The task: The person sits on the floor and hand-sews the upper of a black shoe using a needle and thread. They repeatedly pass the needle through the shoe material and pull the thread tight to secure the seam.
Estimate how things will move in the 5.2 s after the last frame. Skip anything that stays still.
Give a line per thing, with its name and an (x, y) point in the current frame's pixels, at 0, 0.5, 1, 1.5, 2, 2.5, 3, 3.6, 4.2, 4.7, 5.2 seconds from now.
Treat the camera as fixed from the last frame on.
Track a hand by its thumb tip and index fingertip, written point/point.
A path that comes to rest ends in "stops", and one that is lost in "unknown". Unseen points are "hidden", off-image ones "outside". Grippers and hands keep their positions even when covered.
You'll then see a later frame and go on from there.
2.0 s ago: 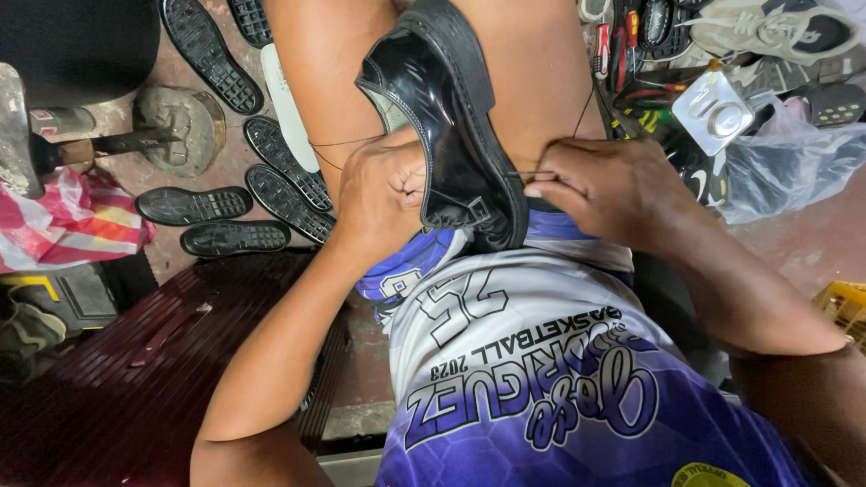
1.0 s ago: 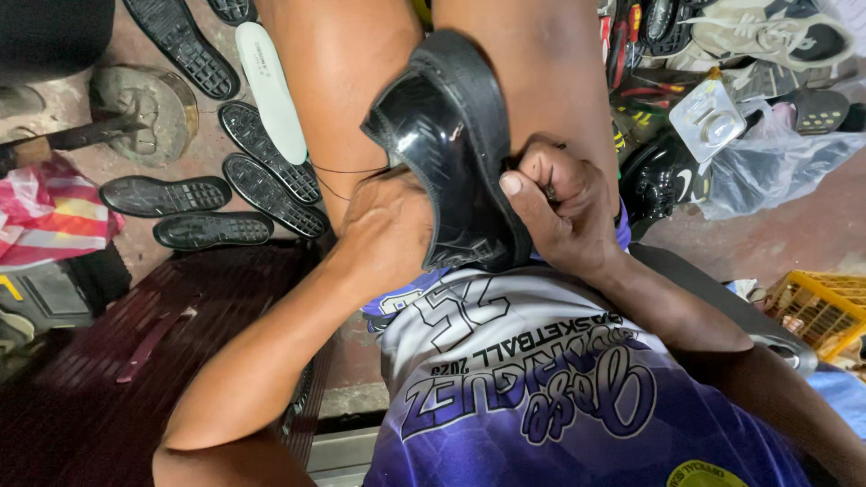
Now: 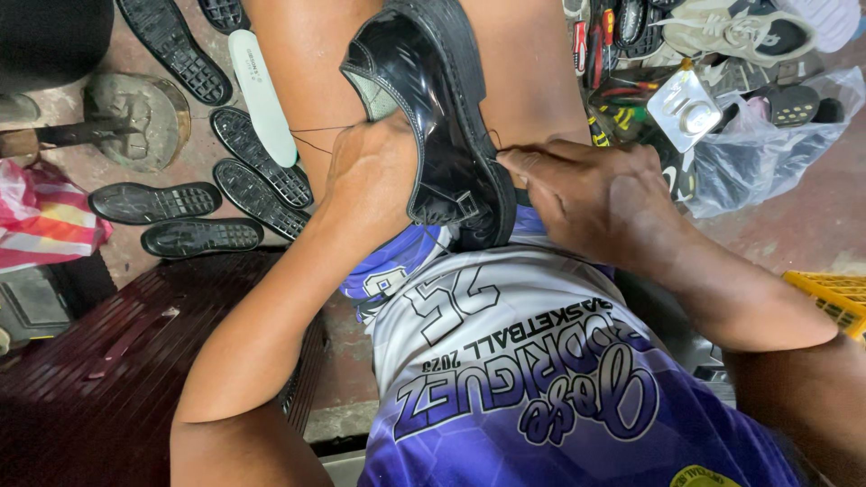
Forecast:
yellow-handled sewing awl: (521, 173) (525, 168) (528, 164) (514, 161) (525, 161) (545, 159) (545, 159) (503, 161) (507, 158) (510, 156) (599, 118)
black sewing thread: (311, 131) (320, 133) (315, 132) (319, 138) (314, 134) (332, 133) (310, 131) (314, 123) (317, 124) (326, 125) (534, 138)
left hand: (429, 165)/(427, 139) (416, 171)/(428, 144) (440, 172)/(435, 145) (432, 176)/(426, 157) (417, 155)/(408, 154) (265, 165)/(260, 160) (403, 175)/(389, 176) (414, 142)/(411, 147) (406, 150)/(406, 156) (416, 155)/(428, 159) (415, 137)/(408, 134)
right hand: (530, 180)/(505, 151) (538, 184)/(522, 165) (530, 161)/(516, 160) (511, 164)/(518, 157) (518, 180)/(521, 151) (640, 163)/(639, 138) (600, 172)/(605, 162) (507, 166)/(517, 150) (510, 173)/(509, 160) (504, 168)/(539, 143) (580, 139)/(632, 118)

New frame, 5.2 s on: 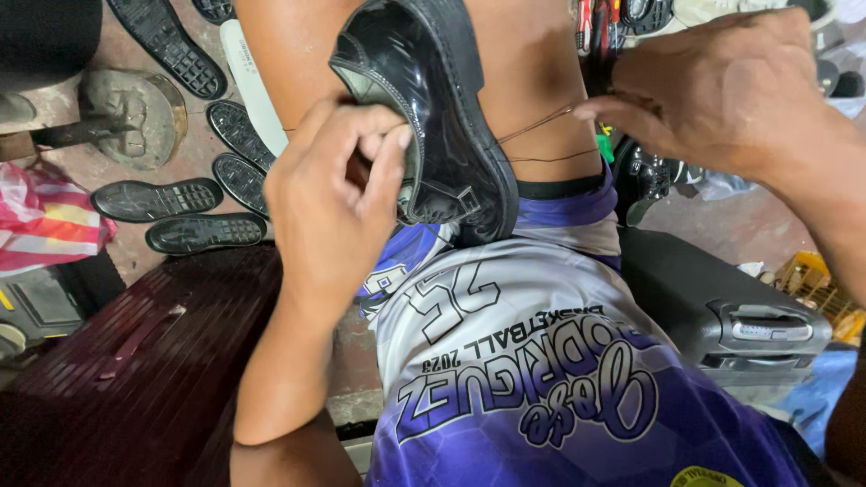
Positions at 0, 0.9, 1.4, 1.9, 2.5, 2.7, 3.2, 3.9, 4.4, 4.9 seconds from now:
black leather shoe: (433, 115) (413, 91) (412, 95) (412, 103) (426, 105) (430, 97) (446, 116) (436, 114) (435, 103) (431, 114)
yellow-handled sewing awl: (602, 106) (587, 171) (606, 64) (528, 181) (524, 172) (535, 170) (561, 182) (604, 132) (564, 118) (567, 136)
black sewing thread: (534, 127) (519, 172) (530, 95) (548, 103) (554, 99) (568, 96) (570, 102) (534, 149) (314, 121) (303, 138)
left hand: (405, 134)/(397, 131) (472, 166)/(481, 73) (527, 207)/(470, 32) (531, 196)/(505, 56) (389, 165)/(350, 196) (235, 158)/(206, 213) (429, 170)/(422, 150) (407, 167)/(396, 162) (413, 163)/(385, 174) (398, 167)/(362, 180)
right hand: (582, 128)/(638, 105) (544, 186)/(553, 176) (585, 59)/(597, 53) (532, 174)/(525, 130) (462, 208)/(485, 126) (467, 208)/(491, 131) (534, 230)/(533, 111) (573, 134)/(572, 147) (548, 118)/(553, 148) (490, 145)/(520, 169)

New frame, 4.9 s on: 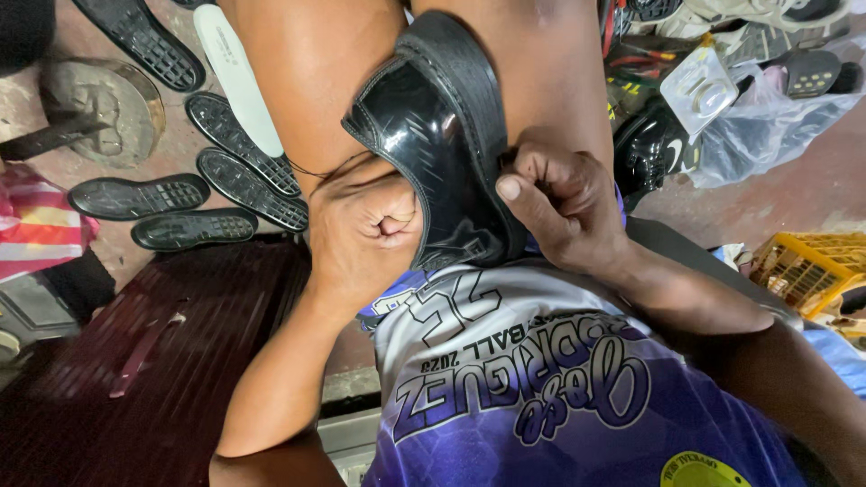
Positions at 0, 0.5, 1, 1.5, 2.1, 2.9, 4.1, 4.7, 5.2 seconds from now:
black leather shoe: (444, 146) (452, 145) (417, 186) (377, 264) (419, 151) (437, 148) (431, 157) (427, 146) (444, 146)
yellow-handled sewing awl: (588, 184) (588, 196) (623, 198) (494, 225) (609, 140) hidden (535, 188) stops
black sewing thread: (309, 172) (313, 163) (582, 125) (564, 149) (545, 173) (325, 162) (325, 162) (325, 162) (337, 199)
left hand: (409, 200)/(375, 222) (457, 216)/(418, 203) (415, 245)/(422, 228) (382, 336)/(391, 291) (450, 194)/(423, 199) (468, 191)/(443, 196) (464, 212)/(443, 201) (466, 205)/(447, 189) (235, 201)/(233, 213)
right hand: (505, 181)/(535, 204) (578, 156)/(580, 185) (581, 200)/(579, 193) (496, 267)/(468, 220) (599, 158)/(581, 146) (547, 218)/(515, 184) (530, 185)/(517, 184) (510, 198)/(506, 190) (526, 189)/(539, 175)

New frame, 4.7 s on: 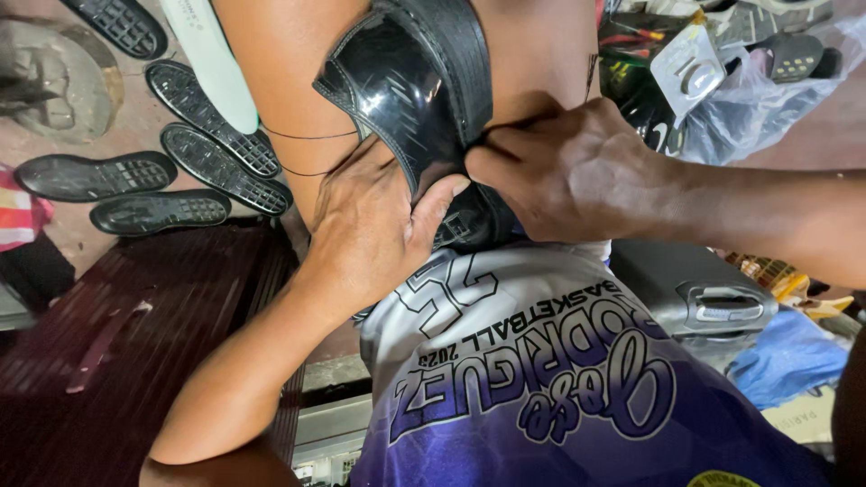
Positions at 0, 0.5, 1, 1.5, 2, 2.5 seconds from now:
black leather shoe: (419, 119) (437, 120) (446, 117) (429, 108) (428, 112) (439, 114)
yellow-handled sewing awl: (533, 163) (533, 159) (554, 151) (517, 152) (514, 164) (515, 145)
black sewing thread: (309, 135) (321, 178) (289, 131) (289, 115) stops
left hand: (462, 184)/(441, 167) (206, 177)/(204, 191) (404, 184)/(396, 179) (415, 150)/(408, 153) (407, 147)/(402, 151) (416, 156)/(419, 160)
right hand: (507, 177)/(502, 168) (524, 167)/(538, 152) (519, 163)/(528, 143) (508, 166)/(523, 141) (511, 172)/(519, 151) (519, 160)/(548, 129)

